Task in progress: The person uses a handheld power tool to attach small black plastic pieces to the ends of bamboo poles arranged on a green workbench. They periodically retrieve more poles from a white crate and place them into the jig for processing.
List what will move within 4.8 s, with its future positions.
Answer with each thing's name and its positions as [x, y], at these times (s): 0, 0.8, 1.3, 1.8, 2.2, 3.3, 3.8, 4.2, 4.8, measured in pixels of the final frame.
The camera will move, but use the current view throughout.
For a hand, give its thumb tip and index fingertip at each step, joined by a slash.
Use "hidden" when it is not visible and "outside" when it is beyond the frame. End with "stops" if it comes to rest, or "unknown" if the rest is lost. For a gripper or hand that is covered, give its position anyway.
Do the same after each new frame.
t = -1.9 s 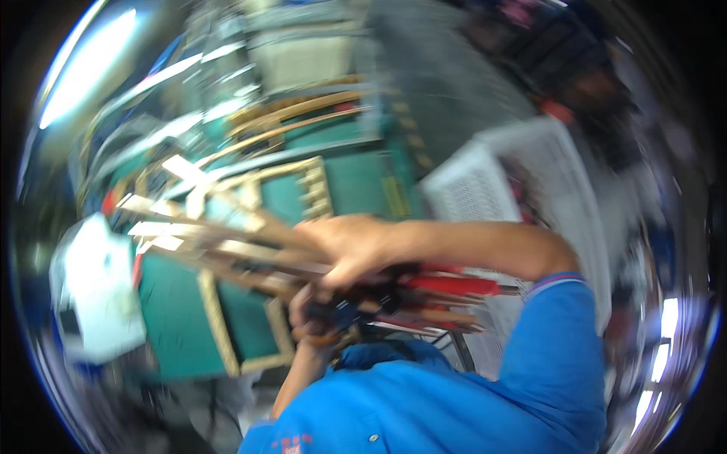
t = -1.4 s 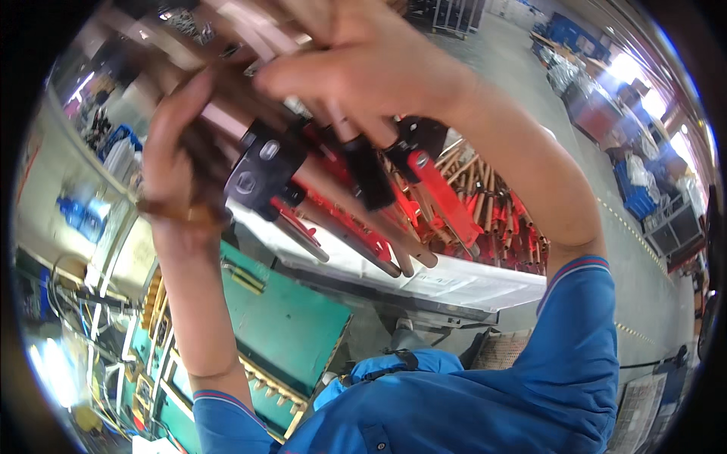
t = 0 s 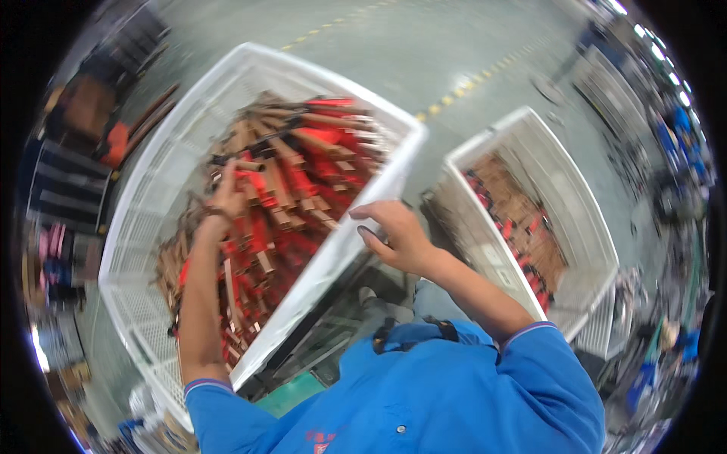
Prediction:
bundle of copper-colored poles with red fittings: hidden [506, 188] [487, 185] [488, 185] [502, 184] [636, 286] outside outside outside
left hand: [240, 188]/[235, 158] [482, 235]/[483, 224] [446, 180]/[433, 170] [456, 195]/[447, 193] [468, 196]/[462, 201] [598, 248]/[593, 254] [479, 426]/[471, 426] [373, 445]/[368, 434] outside/[396, 446]
right hand: [365, 231]/[357, 215] [512, 280]/[512, 279] [466, 212]/[462, 225] [459, 200]/[453, 213] [468, 204]/[470, 205] [590, 256]/[589, 285] [472, 422]/[454, 431] [354, 440]/[353, 437] [326, 426]/[318, 432]

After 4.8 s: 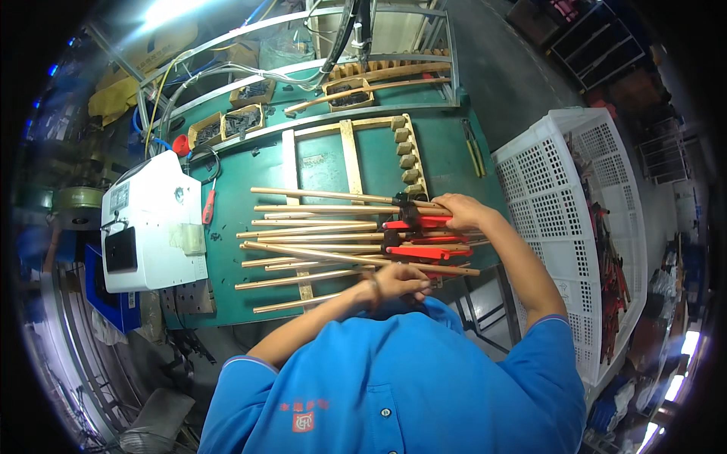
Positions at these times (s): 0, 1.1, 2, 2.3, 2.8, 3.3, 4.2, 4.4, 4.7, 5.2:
bundle of copper-colored poles with red fittings: [358, 242] [388, 171] stops
copper-colored pole with red fitting: hidden hidden hidden hidden [370, 218] [372, 208] [372, 155] stops
copper-colored pole with red fitting: hidden hidden hidden hidden hidden hidden hidden [365, 229] [364, 229] [369, 207]
left hand: [425, 283]/[429, 283] [319, 146]/[314, 139] [332, 154]/[325, 147] [342, 149]/[339, 141] [344, 152]/[343, 142] [331, 215]/[330, 207] [329, 170]/[328, 160] [332, 214]/[332, 195] [335, 241]/[337, 226] [336, 212]/[348, 195]
right hand: [449, 221]/[436, 203] [431, 126]/[421, 117] [416, 159]/[414, 150] [421, 136]/[418, 125] [419, 140]/[420, 134] [426, 215]/[422, 194] [422, 157]/[418, 146] [416, 188]/[413, 171] [410, 231]/[407, 222] [422, 205]/[415, 189]

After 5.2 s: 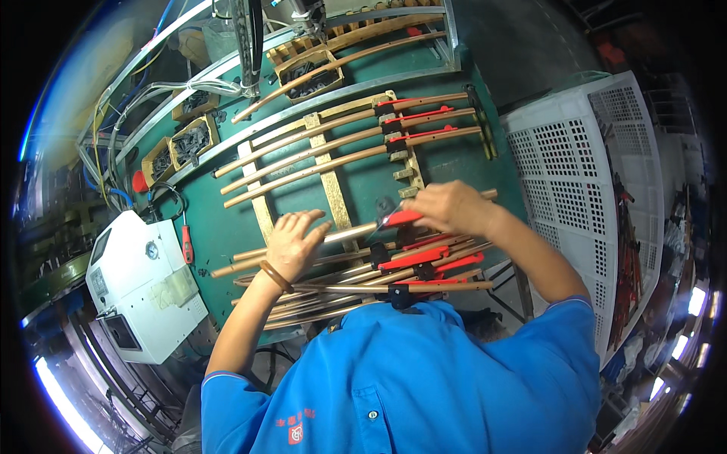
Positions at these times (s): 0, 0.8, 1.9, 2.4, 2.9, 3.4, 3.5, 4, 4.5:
copper-colored pole with red fitting: [354, 232] [357, 177] stops
copper-colored pole with red fitting: hidden [361, 230] [363, 196] stops
copper-colored pole with red fitting: hidden hidden [362, 247] [368, 217] stops
copper-colored pole with red fitting: hidden hidden hidden [352, 263] [354, 267] [379, 235] [379, 236] [374, 232] [374, 232]
copper-colored pole with red fitting: hidden hidden hidden hidden hidden hidden hidden [372, 277] [375, 248]
left hand: [318, 239]/[328, 219] [325, 242]/[322, 226] [321, 261]/[318, 249] [328, 234]/[326, 223] [331, 278]/[328, 273] [348, 249]/[356, 236] [345, 252]/[354, 239] [345, 259]/[344, 242] [346, 258]/[345, 254]
right hand: [420, 223]/[410, 203] [432, 203]/[428, 180] [422, 242]/[415, 221] [432, 199]/[430, 192] [397, 259]/[387, 246] [435, 227]/[429, 211] [431, 228]/[425, 212] [420, 278]/[419, 261] [447, 235]/[446, 228]

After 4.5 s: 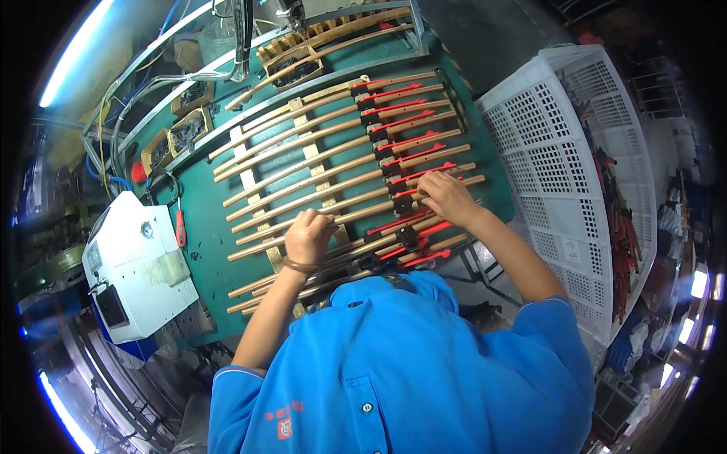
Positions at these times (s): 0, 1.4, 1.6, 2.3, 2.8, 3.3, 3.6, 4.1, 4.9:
copper-colored pole with red fitting: hidden hidden hidden [362, 258] [349, 266] [351, 254] [353, 241] [370, 254] [372, 251]
copper-colored pole with red fitting: hidden hidden hidden hidden [400, 293] [406, 290] [413, 304] stops
left hand: [329, 227]/[328, 222] [354, 247]/[349, 242] [349, 245]/[344, 241] [321, 283]/[319, 269] [333, 276]/[331, 273] [346, 261]/[344, 260] [353, 260]/[352, 258] [341, 289]/[332, 283] [334, 298]/[338, 292]
right hand: [426, 200]/[423, 191] [443, 215]/[440, 201] [439, 214]/[436, 202] [440, 238]/[430, 226] [446, 265]/[441, 248] [445, 229]/[442, 216] [447, 234]/[444, 224] [459, 225]/[455, 217] [450, 252]/[440, 242]

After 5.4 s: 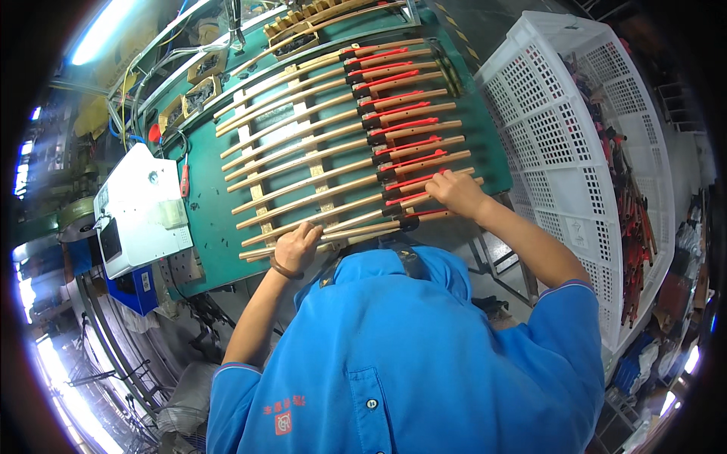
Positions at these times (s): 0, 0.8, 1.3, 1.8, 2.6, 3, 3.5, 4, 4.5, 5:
copper-colored pole with red fitting: [361, 232] [390, 272] hidden hidden hidden hidden hidden hidden hidden hidden
left hand: [316, 238]/[321, 229] [328, 257]/[337, 244] [304, 185]/[303, 163] [285, 155]/[269, 136] [279, 96]/[267, 84] [268, 96]/[255, 87] [203, 104]/[189, 97] [203, 97]/[200, 94] [203, 98]/[201, 96] [191, 94]/[196, 92]
right hand: [440, 191]/[440, 190] [436, 294]/[445, 268] [434, 394]/[432, 390] [480, 327]/[483, 324] [334, 78]/[336, 57] [338, 77]/[339, 57] [220, 87]/[209, 79] [215, 92]/[213, 88] [209, 99]/[207, 89] [194, 100]/[189, 90]

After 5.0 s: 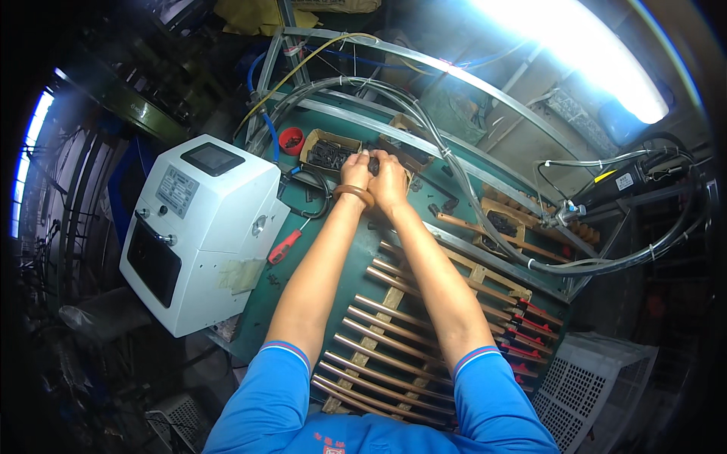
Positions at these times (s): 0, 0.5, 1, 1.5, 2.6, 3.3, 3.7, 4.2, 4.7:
handful of small black plastic pieces: [374, 166] [313, 295] [297, 309] [336, 365] [423, 351] [424, 332] [454, 278] [312, 274] [304, 319]
small black plastic piece: hidden hidden hidden [361, 342] [435, 332] [436, 319] [470, 278] [326, 258] [305, 279]
black power screwdriver: [613, 185] [613, 185] [613, 185] [613, 185] [613, 185] [598, 289] [587, 303] [563, 314] [564, 320]
left hand: [361, 151]/[367, 154] [290, 292]/[298, 287] [286, 297]/[290, 289] [341, 341]/[350, 334] [427, 337]/[428, 325] [436, 325]/[435, 315] [467, 282]/[467, 276] [323, 265]/[319, 257] [300, 288]/[296, 278]
right hand: [365, 171]/[370, 153] [299, 306]/[296, 298] [319, 305]/[315, 298] [372, 344]/[372, 339] [578, 241]/[594, 227] [581, 268]/[591, 250] [577, 282]/[593, 253] [564, 284]/[576, 252] [568, 292]/[580, 275]

